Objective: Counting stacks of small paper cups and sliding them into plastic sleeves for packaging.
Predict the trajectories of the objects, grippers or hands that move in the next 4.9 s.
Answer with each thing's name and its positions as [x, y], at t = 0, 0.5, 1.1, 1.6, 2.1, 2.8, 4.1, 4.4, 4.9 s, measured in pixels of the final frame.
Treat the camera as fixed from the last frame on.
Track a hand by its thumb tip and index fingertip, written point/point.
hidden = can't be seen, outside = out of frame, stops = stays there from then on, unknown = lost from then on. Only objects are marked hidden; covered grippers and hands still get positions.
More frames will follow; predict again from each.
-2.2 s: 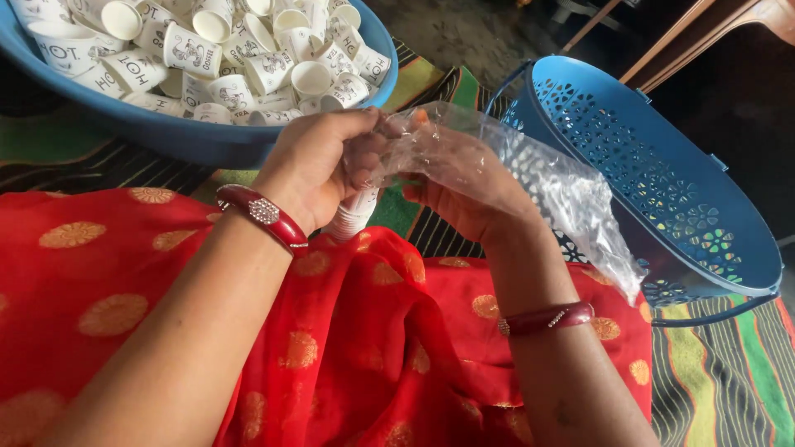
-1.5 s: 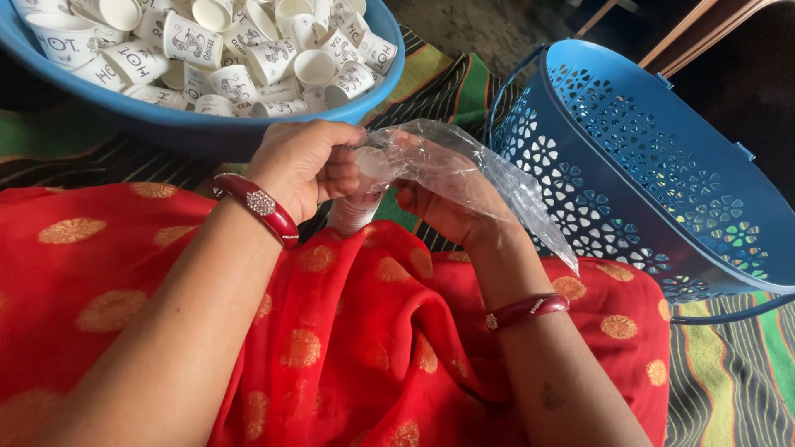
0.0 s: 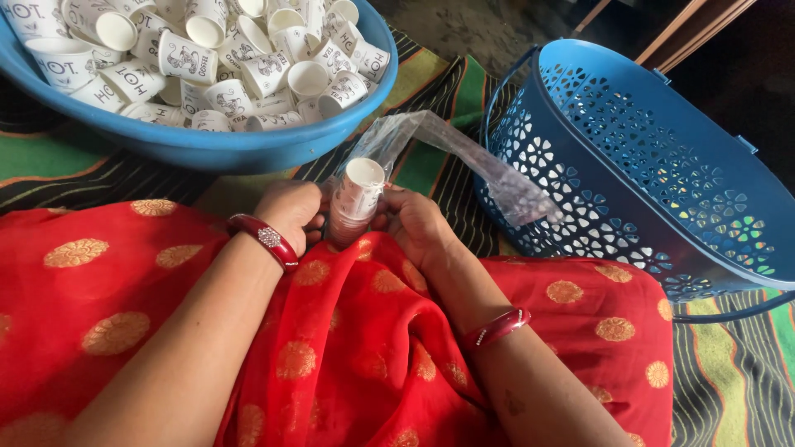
clear plastic sleeve: [429, 130] [412, 160] [393, 150] [394, 140] [392, 142] [385, 150] [368, 162] [371, 172] [367, 181]
left hand: [328, 189]/[328, 194] [334, 198]/[331, 206] [307, 241]/[308, 230] [303, 249]/[297, 239] [313, 246]/[297, 238] [316, 242]/[304, 233] [337, 236]/[328, 198] [332, 230]/[334, 213] [328, 243]/[322, 221]
right hand: [375, 193]/[366, 184] [370, 209]/[362, 198] [359, 220]/[362, 217] [363, 221]/[359, 214] [363, 218]/[363, 209] [365, 229]/[374, 222] [363, 238]/[374, 214] [357, 242]/[368, 215] [360, 243]/[366, 224]

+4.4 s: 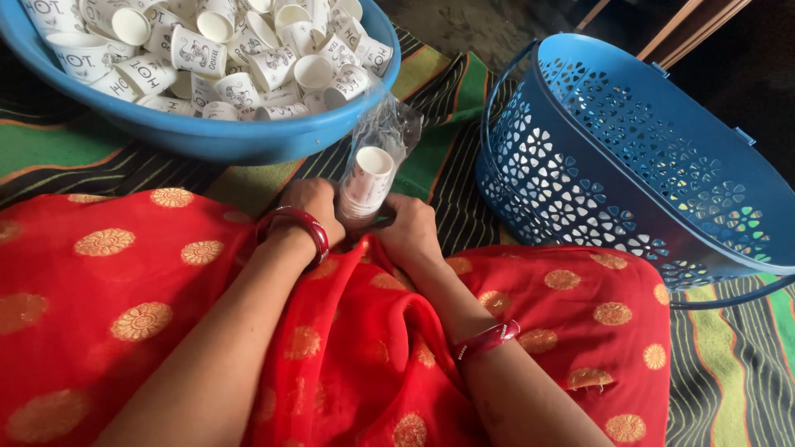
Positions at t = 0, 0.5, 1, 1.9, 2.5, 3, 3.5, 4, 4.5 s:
stack of white paper cups: [365, 190] [364, 192] [350, 186] [404, 157] [372, 194] [371, 179] [368, 181] [369, 180] [374, 189]
clear plastic sleeve: [374, 161] [370, 171] [353, 168] [410, 148] [375, 182] [373, 173] [370, 172] [379, 157] [382, 162]
left hand: [335, 220]/[337, 204] [331, 234]/[325, 212] [347, 232]/[336, 208] [411, 187]/[396, 179] [377, 160]/[374, 139] [369, 139]/[367, 134] [368, 130]/[361, 132] [373, 116]/[366, 114] [370, 151]/[356, 137]
right hand: [360, 231]/[371, 205] [363, 234]/[369, 215] [356, 238]/[364, 220] [427, 132]/[437, 123] [382, 167]/[392, 151] [406, 169]/[403, 134] [406, 142]/[412, 132] [407, 124]/[415, 112] [389, 140]/[402, 113]

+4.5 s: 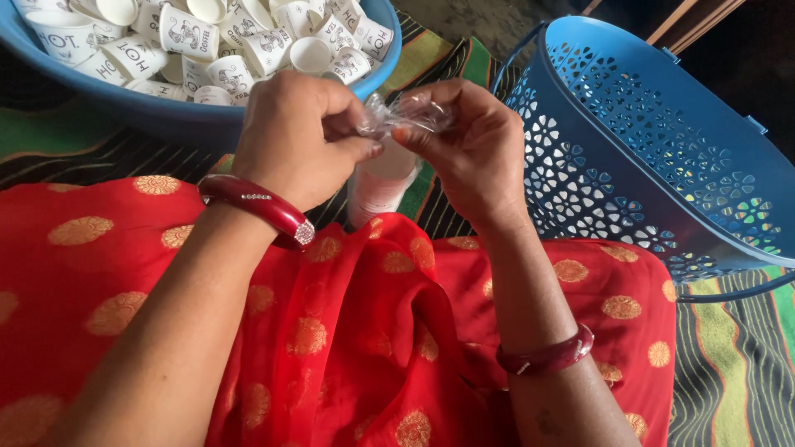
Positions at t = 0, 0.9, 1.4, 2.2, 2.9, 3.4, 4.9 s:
stack of white paper cups: [379, 184] [364, 188] [367, 180] [366, 182] [368, 174] [362, 179] [379, 184]
clear plastic sleeve: [388, 155] [379, 155] [382, 149] [366, 169] [369, 167] [362, 176] [379, 182]
left hand: [375, 144]/[361, 129] [353, 145]/[347, 99] [356, 125]/[344, 115] [362, 197]/[362, 149] [378, 178]/[373, 121] [353, 214]/[366, 159] [376, 202]/[381, 170]
right hand: [396, 133]/[409, 103] [376, 160]/[398, 98] [422, 127]/[424, 113] [395, 158]/[388, 143] [387, 204]/[373, 157] [399, 193]/[383, 160] [385, 215]/[372, 152]

